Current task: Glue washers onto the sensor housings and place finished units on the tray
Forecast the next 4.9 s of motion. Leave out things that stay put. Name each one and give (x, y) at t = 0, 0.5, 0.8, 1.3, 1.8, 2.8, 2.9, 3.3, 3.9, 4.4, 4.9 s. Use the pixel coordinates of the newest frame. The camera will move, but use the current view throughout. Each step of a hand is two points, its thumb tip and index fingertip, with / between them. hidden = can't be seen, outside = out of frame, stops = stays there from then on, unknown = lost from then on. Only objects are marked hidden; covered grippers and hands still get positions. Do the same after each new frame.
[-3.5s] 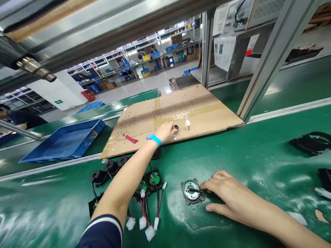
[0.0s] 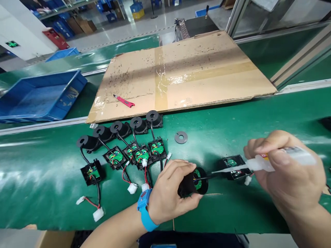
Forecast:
white glue bottle with long nozzle: (277, 161) (267, 179) (262, 178) (260, 177) (260, 176) (259, 175) (260, 175) (275, 183) (262, 181) (262, 187) (232, 120)
left hand: (199, 189)/(197, 169) (202, 195)/(198, 170) (202, 196)/(198, 169) (202, 195)/(198, 169) (202, 194)/(198, 168) (203, 198)/(199, 169) (204, 199)/(200, 170) (203, 197)/(198, 169) (201, 194)/(196, 169) (200, 193)/(196, 168) (199, 192)/(197, 168)
right hand: (271, 152)/(261, 155) (247, 172)/(247, 173) (238, 173)/(241, 172) (237, 172)/(241, 171) (238, 171)/(242, 170) (239, 173)/(240, 169) (240, 171)/(239, 167) (260, 178)/(251, 176) (242, 177)/(240, 176) (244, 182)/(241, 181) unknown

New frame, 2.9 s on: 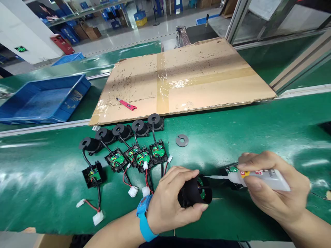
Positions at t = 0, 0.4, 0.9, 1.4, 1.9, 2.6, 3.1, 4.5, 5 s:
black sensor housing with cable and circuit box: (197, 192) (195, 188) (194, 188) (194, 187) (195, 187) (198, 185) (198, 185) (204, 182) (200, 185)
dark grey foam washer: (182, 141) (182, 141) (182, 141) (182, 141) (182, 141) (182, 141) hidden (209, 184) (204, 185)
white glue bottle with long nozzle: (260, 179) (274, 186) (262, 185) (262, 191) (232, 124) (215, 88) stops
left hand: (205, 203)/(201, 173) (204, 201)/(198, 172) (202, 198)/(197, 172) (201, 197)/(197, 171) (199, 196)/(198, 172) (192, 170)/(189, 148) (185, 148)/(185, 142) (204, 199)/(213, 179) (209, 205)/(210, 180)
right hand: (241, 175)/(240, 171) (260, 181)/(252, 179) (243, 180)/(241, 180) (245, 185)/(241, 184) unknown

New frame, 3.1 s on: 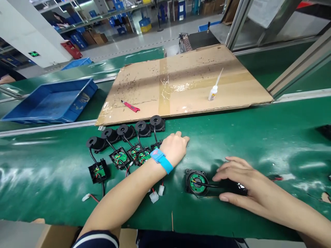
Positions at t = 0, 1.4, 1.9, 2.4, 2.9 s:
dark grey foam washer: hidden (206, 181) (202, 181) (201, 183) (199, 185)
left hand: (185, 148)/(186, 142) (202, 196)/(210, 177) (205, 201)/(207, 178) (195, 184)/(204, 171) (199, 185)/(200, 165)
right hand: (219, 196)/(214, 183) (214, 205)/(207, 193) (209, 200)/(205, 194) (212, 196)/(208, 195) (223, 193)/(208, 193)

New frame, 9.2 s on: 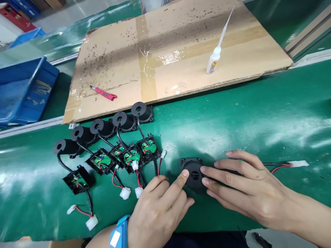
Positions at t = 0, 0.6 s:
left hand: (190, 195)/(184, 199) (189, 197)/(176, 200)
right hand: (211, 186)/(206, 184) (210, 193)/(205, 186)

